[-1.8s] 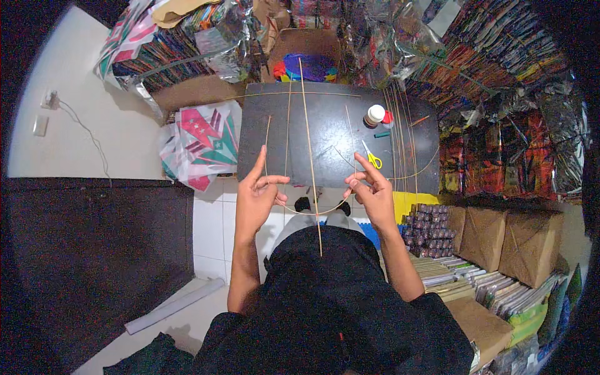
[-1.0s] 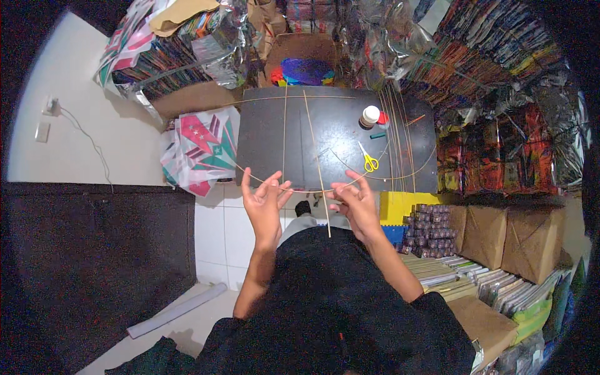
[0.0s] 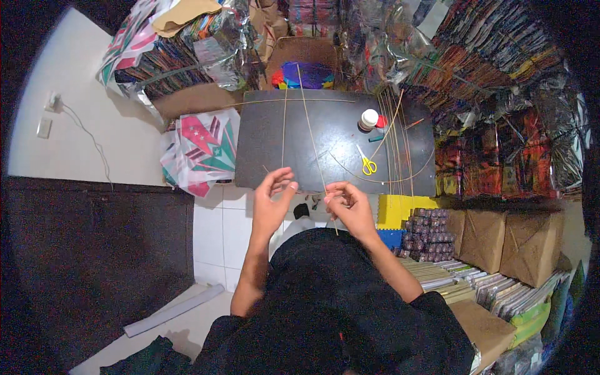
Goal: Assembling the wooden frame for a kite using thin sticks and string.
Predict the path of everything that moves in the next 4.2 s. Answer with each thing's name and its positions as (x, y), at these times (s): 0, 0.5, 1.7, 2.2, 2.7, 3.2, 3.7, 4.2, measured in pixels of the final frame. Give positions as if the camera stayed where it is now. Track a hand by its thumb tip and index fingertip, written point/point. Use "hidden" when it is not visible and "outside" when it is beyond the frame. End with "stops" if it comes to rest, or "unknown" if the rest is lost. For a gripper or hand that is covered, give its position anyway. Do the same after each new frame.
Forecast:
crossed bamboo kite frame: (317, 157) (302, 157) (296, 176) (290, 161) (290, 165) stops
left hand: (295, 185)/(288, 169) (319, 192)/(320, 180) (288, 167)/(297, 156) (297, 170)/(304, 149) (303, 183)/(310, 172) (295, 175)/(304, 160) (284, 169)/(291, 152) (279, 164)/(284, 147)
right hand: (326, 200)/(327, 190) (324, 206)/(324, 193) (326, 211)/(324, 202) (329, 210)/(325, 200) (327, 209)/(325, 201) stops

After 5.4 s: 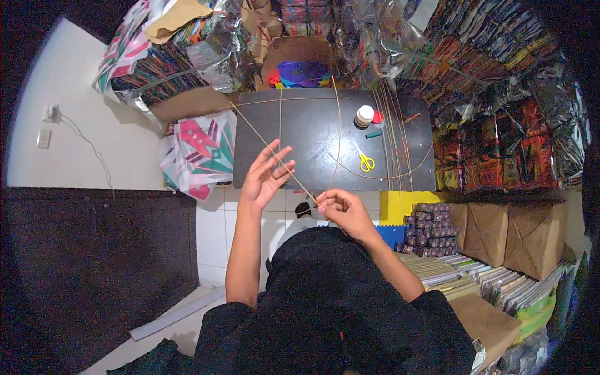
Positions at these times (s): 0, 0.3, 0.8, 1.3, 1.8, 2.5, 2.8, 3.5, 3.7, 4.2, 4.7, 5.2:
crossed bamboo kite frame: (281, 162) (284, 165) (284, 164) (286, 170) (283, 173) (286, 166) (283, 175) (282, 176) (282, 178) (283, 175) (283, 170) (289, 155)
left hand: (271, 160)/(275, 141) (266, 156)/(264, 140) (292, 176)/(291, 161) (291, 176)/(289, 166) (296, 186)/(295, 172) (299, 185)/(300, 166) (297, 186)/(296, 171) (300, 192)/(302, 173) (300, 192)/(300, 175) (301, 191)/(302, 180) (301, 190)/(305, 170) (275, 165)/(279, 150)

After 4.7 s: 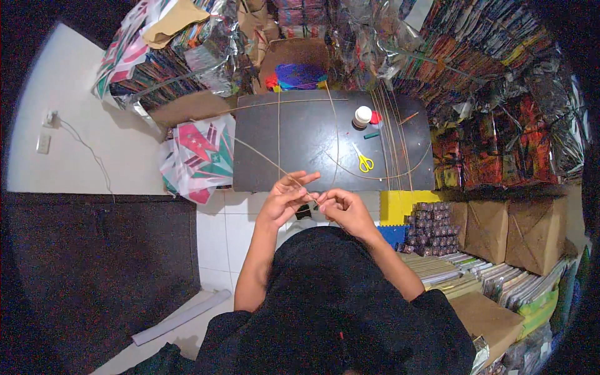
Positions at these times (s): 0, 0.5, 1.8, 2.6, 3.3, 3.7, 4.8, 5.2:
crossed bamboo kite frame: (283, 172) (289, 157) (279, 165) (280, 167) (279, 172) (278, 174) (281, 166) (283, 168)
left hand: (302, 191)/(305, 171) (275, 167)/(279, 152) (228, 133)/(237, 133) (225, 136)/(239, 131) (210, 129)/(221, 125) (209, 128)/(217, 128) (234, 142)/(246, 137) (247, 143)/(255, 138)

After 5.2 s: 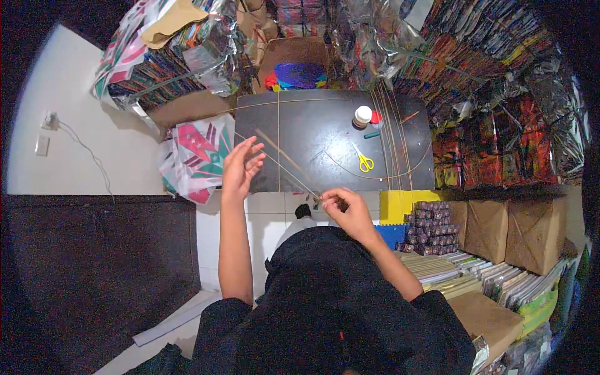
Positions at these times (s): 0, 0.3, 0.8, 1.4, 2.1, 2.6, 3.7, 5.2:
crossed bamboo kite frame: (283, 169) (282, 177) (282, 174) (300, 160) (328, 154) (330, 153) (296, 156) (326, 164)
left hand: (247, 143)/(254, 139) (249, 145)/(253, 144) (248, 147)/(252, 144) (257, 148)/(262, 144) (257, 147)/(261, 142) (265, 154)/(267, 147) (324, 186)/(328, 182) (304, 211)/(305, 211)
right hand: (327, 204)/(325, 199) (328, 205)/(326, 199) (329, 206)/(327, 201) (332, 201)/(331, 194) (343, 193)/(340, 187) (339, 189)/(338, 183) (322, 198)/(327, 190) (337, 151)/(333, 141)

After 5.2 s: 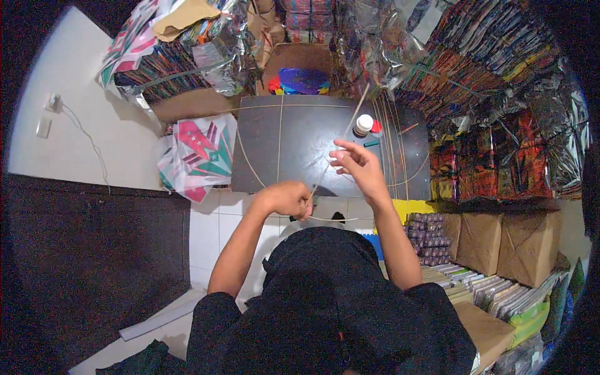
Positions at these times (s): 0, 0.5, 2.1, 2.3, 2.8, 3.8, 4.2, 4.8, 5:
crossed bamboo kite frame: (326, 169) (328, 172) (329, 177) (326, 174) (276, 158) (263, 164) (270, 161) stops
left hand: (301, 213)/(302, 214) (300, 219)/(305, 219) (297, 221)/(302, 223) (294, 221)/(299, 221) (291, 182)/(294, 180) (296, 192)/(297, 186) (304, 178)/(303, 173) stops
right hand: (338, 155)/(334, 146) (339, 151)/(335, 144) (352, 139)/(346, 138) (349, 140)/(348, 135) (368, 157)/(366, 155) (357, 139)/(347, 139) (320, 179)/(315, 180) (315, 186)/(314, 184) (326, 178)/(326, 176)

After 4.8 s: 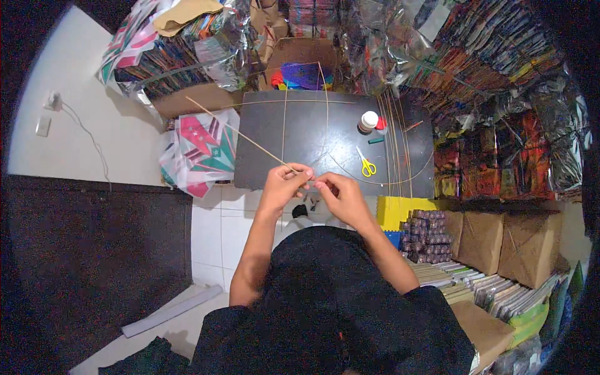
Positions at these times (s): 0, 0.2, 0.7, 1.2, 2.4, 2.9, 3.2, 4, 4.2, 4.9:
left hand: (310, 172)/(310, 172) (309, 175)/(309, 175) (318, 192)/(317, 192) (314, 188)/(313, 187) (301, 179)/(301, 179) (313, 192)/(313, 193) (314, 193)/(313, 193) (316, 189)/(315, 189) (312, 188)/(311, 188) (301, 187)/(301, 184)
right hand: (319, 184)/(318, 182) (331, 176)/(331, 174) (346, 162)/(338, 161) (324, 194)/(318, 187) (327, 199)/(325, 201) (335, 172)/(330, 171) (337, 172)/(330, 172) (328, 176)/(333, 169) (330, 176)/(334, 164) (348, 173)/(353, 168)

